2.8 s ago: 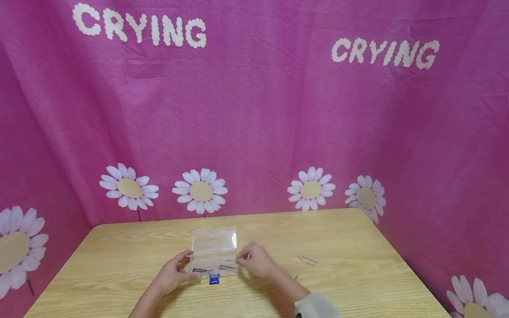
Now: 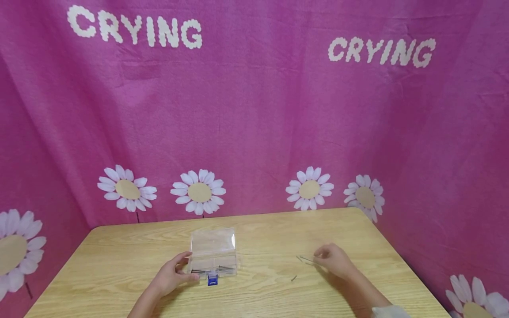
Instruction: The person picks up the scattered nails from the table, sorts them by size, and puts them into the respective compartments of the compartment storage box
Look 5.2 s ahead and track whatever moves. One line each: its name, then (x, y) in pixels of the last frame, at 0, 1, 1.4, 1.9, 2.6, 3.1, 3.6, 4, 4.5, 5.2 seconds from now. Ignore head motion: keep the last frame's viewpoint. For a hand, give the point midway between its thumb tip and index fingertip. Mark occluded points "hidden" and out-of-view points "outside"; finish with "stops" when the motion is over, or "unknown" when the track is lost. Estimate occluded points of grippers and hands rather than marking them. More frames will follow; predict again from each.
long silver nail: (308, 260) (308, 258) (301, 254) (282, 251) (252, 255) (237, 258) (225, 264) (224, 267) hidden hidden
right hand: (315, 254) (315, 255) (308, 253) (290, 249) (263, 251) (248, 255) (236, 260) (234, 261) (247, 255) (284, 250)

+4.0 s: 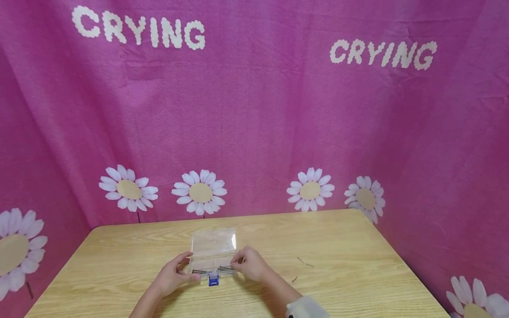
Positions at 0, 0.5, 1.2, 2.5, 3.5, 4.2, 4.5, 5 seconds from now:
short silver nail: (309, 265) (309, 265) hidden (309, 264) (292, 252) (252, 252) (238, 253) (228, 254)
right hand: (235, 261) (248, 256) (285, 251) (313, 259) (296, 249) (258, 248) (245, 250) (235, 251)

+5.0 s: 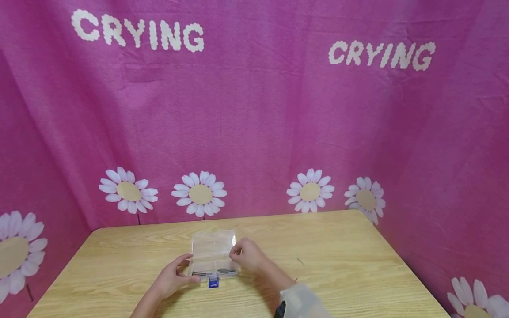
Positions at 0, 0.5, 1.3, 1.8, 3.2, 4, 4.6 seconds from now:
short silver nail: (301, 261) (301, 261) (301, 261) (301, 261) (301, 261) (303, 261) (282, 252)
right hand: (235, 253) (233, 252) (256, 248) (276, 250) (305, 259) (304, 259) (286, 249)

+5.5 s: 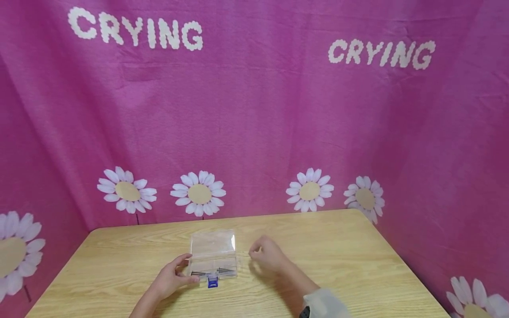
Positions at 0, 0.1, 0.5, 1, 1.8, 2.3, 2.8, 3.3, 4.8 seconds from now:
short silver nail: (247, 254) (244, 254) (235, 256) (228, 257) hidden hidden hidden hidden hidden
short dark nail: (294, 280) (294, 280) (294, 280) (294, 280) (294, 280) (294, 280) (294, 280) (295, 281) (259, 259)
right hand: (254, 251) (251, 251) (242, 252) (236, 252) (257, 254) (278, 264) (294, 274) (298, 273) (264, 253)

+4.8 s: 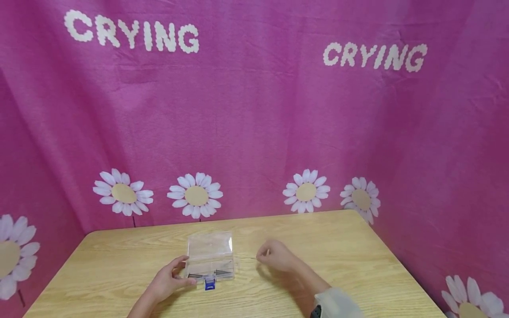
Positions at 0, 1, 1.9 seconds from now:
short dark nail: (256, 260) (226, 256) (228, 256)
right hand: (261, 254) (233, 254) (234, 252)

